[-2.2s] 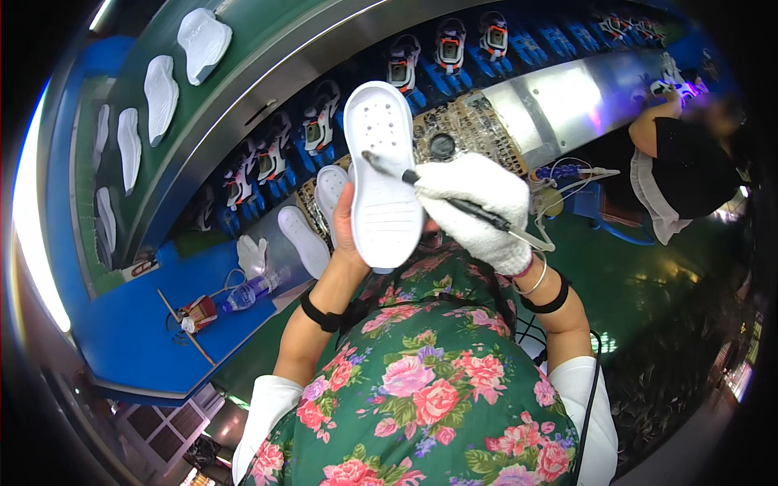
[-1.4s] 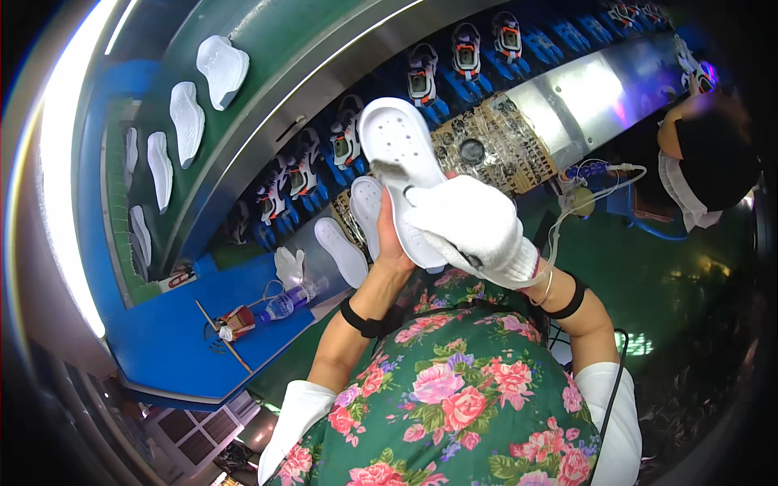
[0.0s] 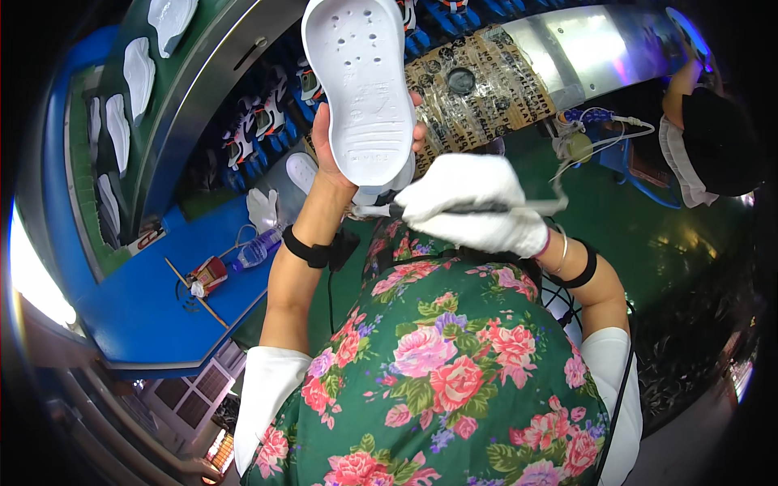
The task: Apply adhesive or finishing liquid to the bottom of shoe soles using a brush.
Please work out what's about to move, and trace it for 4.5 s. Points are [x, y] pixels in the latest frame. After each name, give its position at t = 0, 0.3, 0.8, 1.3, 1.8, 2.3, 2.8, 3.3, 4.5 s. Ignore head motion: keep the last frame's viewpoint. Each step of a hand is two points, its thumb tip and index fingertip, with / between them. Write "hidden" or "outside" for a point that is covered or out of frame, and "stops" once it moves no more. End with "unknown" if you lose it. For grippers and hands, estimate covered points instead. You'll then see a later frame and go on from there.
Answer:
glue brush with feed tube: [423, 209] [431, 183] [437, 195] [453, 126] [484, 117] [516, 106] [534, 116] [524, 94] [389, 120]
white shoe sole: [362, 87] [396, 89] [401, 74] [405, 122] [415, 117] [420, 111] stops
white shoe sole: hidden hidden hidden hidden hidden hidden hidden outside [385, 110]
left hand: [303, 103]/[401, 76] [337, 90]/[418, 78] [335, 78]/[425, 61] [375, 111]/[424, 105] [396, 120]/[417, 114] [403, 52]/[397, 23] unknown
right hand: [423, 216]/[416, 206] [434, 201]/[422, 192] [440, 201]/[433, 186] [448, 136]/[437, 123] [478, 119]/[475, 110] [513, 106]/[508, 96] [526, 114]/[522, 103] [515, 95]/[509, 80] [377, 137]/[346, 117]

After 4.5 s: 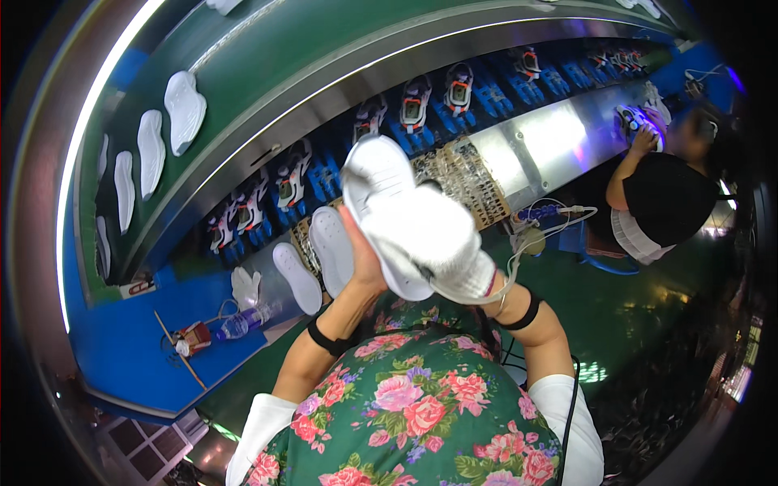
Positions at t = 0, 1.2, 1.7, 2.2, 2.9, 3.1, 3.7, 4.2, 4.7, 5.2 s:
glue brush with feed tube: [407, 225] [414, 246] [405, 276] [412, 292] [456, 230] [455, 240] [452, 194] [426, 223] [441, 238] [425, 266]
white shoe sole: [387, 216] [353, 204] [348, 193] [374, 207] [402, 224] [399, 221] [409, 213] [392, 203] [372, 187] [363, 180]
left hand: [333, 207]/[392, 185] [305, 196]/[380, 187] [294, 184]/[360, 171] [323, 171]/[400, 184] [391, 220]/[413, 221] [353, 210]/[397, 205] [372, 213]/[424, 203] [365, 206]/[410, 192] [334, 189]/[399, 167] [326, 182]/[394, 166]
right hand: [396, 236]/[380, 220] [408, 263]/[398, 252] [401, 287]/[394, 282] [408, 302]/[398, 294] [441, 233]/[439, 225] [441, 242]/[437, 232] [448, 209]/[442, 187] [431, 233]/[422, 216] [424, 246]/[419, 230] [419, 274]/[411, 264]

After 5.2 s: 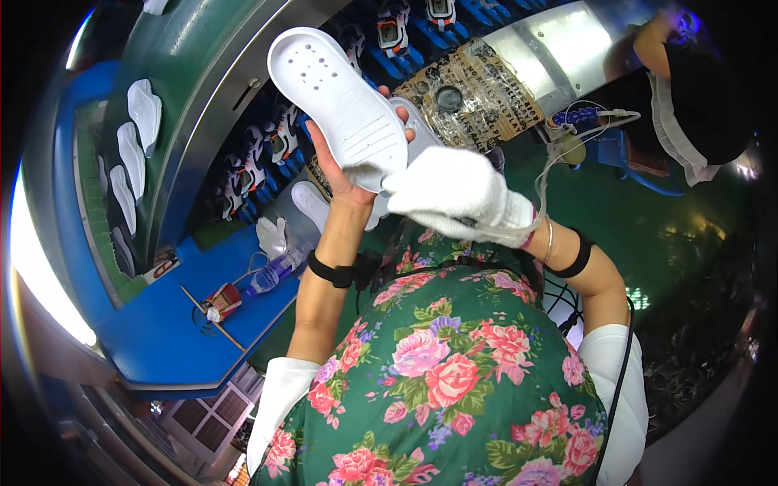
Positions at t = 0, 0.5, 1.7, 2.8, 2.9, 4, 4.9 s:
glue brush with feed tube: [419, 198] [426, 193] [487, 77] [491, 132] [492, 132] [493, 125] [497, 106]
white shoe sole: [340, 109] [347, 105] [406, 127] [374, 145] [376, 144] [383, 149] [367, 179]
left hand: [299, 122]/[374, 87] [291, 122]/[376, 86] [373, 103]/[432, 102] [352, 150]/[388, 132] [354, 150]/[388, 132] [388, 126]/[347, 96] outside
right hand: [415, 208]/[399, 198] [420, 208]/[416, 200] [473, 84]/[467, 66] [493, 128]/[485, 114] [492, 128]/[484, 114] [492, 121]/[488, 110] [497, 103]/[493, 92]

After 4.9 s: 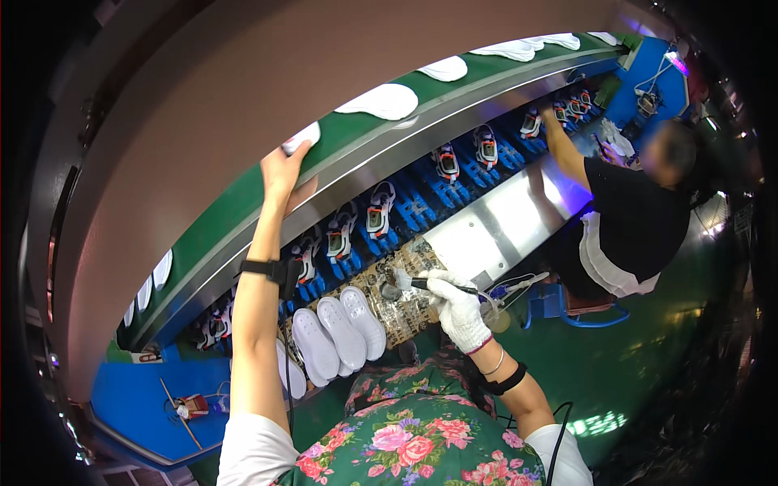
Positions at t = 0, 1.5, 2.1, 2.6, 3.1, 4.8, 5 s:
glue brush with feed tube: [435, 286] [381, 298] [370, 315] [380, 315] [377, 350] [409, 314] [403, 302]
white shoe sole: [300, 139] [359, 303] [345, 294] [331, 289] [328, 283] [363, 300] [365, 296]
left hand: [305, 142]/[289, 137] [314, 294]/[363, 269] [305, 284]/[347, 265] [286, 284]/[351, 263] [282, 271]/[344, 260] [326, 308]/[364, 287] [334, 300]/[381, 281]
right hand: [435, 283]/[432, 276] [376, 308]/[364, 293] [364, 319]/[354, 308] [379, 328]/[368, 315] [375, 355]/[365, 349] [397, 319]/[394, 307] [396, 307]/[391, 293]

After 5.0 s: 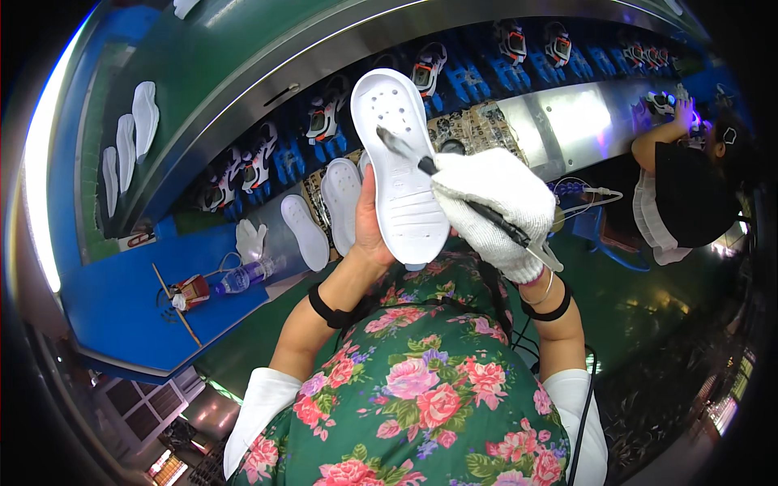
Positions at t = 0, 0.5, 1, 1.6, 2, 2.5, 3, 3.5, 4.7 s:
glue brush with feed tube: [459, 192] [432, 200] [439, 178] [433, 217] [435, 213] [429, 243] [434, 221] [423, 248] [477, 148]
white shoe sole: [400, 168] [396, 174] [379, 142] [360, 131] [362, 125] [393, 129] [409, 139] [410, 139] [198, 68]
left hand: [357, 167]/[424, 151] [363, 176]/[422, 162] [330, 149]/[404, 125] [316, 134]/[394, 105] [312, 132]/[393, 109] [331, 125]/[418, 114] [358, 113]/[427, 122] [353, 118]/[435, 127] [161, 100]/[217, 45]
right hand: [447, 195]/[446, 176] [428, 209]/[417, 187] [435, 197]/[428, 176] [422, 225]/[418, 211] [425, 228]/[418, 217] [426, 254]/[421, 245] [436, 244]/[412, 231] [424, 255]/[422, 244] [477, 154]/[473, 136]

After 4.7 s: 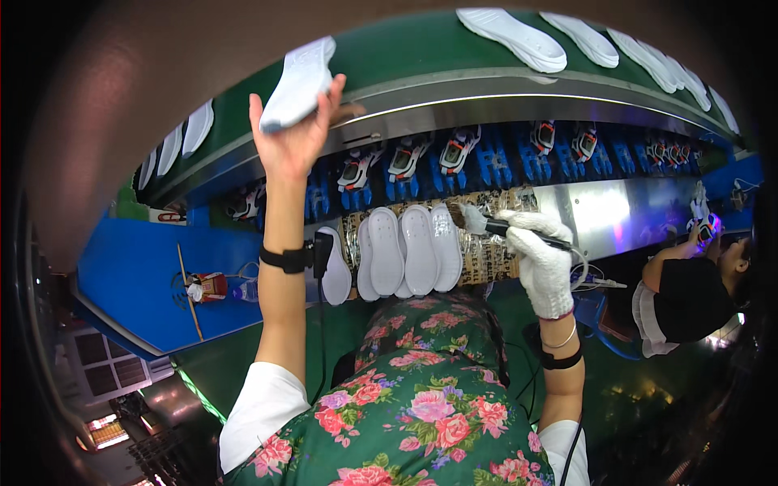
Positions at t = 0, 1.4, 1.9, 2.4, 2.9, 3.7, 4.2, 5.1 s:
glue brush with feed tube: [517, 232] [529, 238] [487, 235] [463, 254] [475, 250] [448, 284] [436, 321] [499, 262]
white shoe sole: [299, 85] [282, 79] stops
white shoe sole: [514, 38] [369, 190] [430, 238] [447, 239] [430, 234] [416, 208] [414, 208] [447, 247]
left hand: [254, 98]/[319, 70] [377, 216]/[404, 183] [380, 212]/[461, 223] [398, 217]/[458, 209] [380, 211]/[436, 199] [358, 188]/[440, 206] [355, 176]/[436, 191] [430, 225]/[452, 217]
right hand: [515, 237]/[515, 222] [531, 240]/[531, 225] [475, 239]/[478, 219] [460, 258]/[451, 239] [459, 266]/[457, 252] [444, 292]/[437, 282] [433, 335]/[425, 322] [488, 268]/[487, 256]

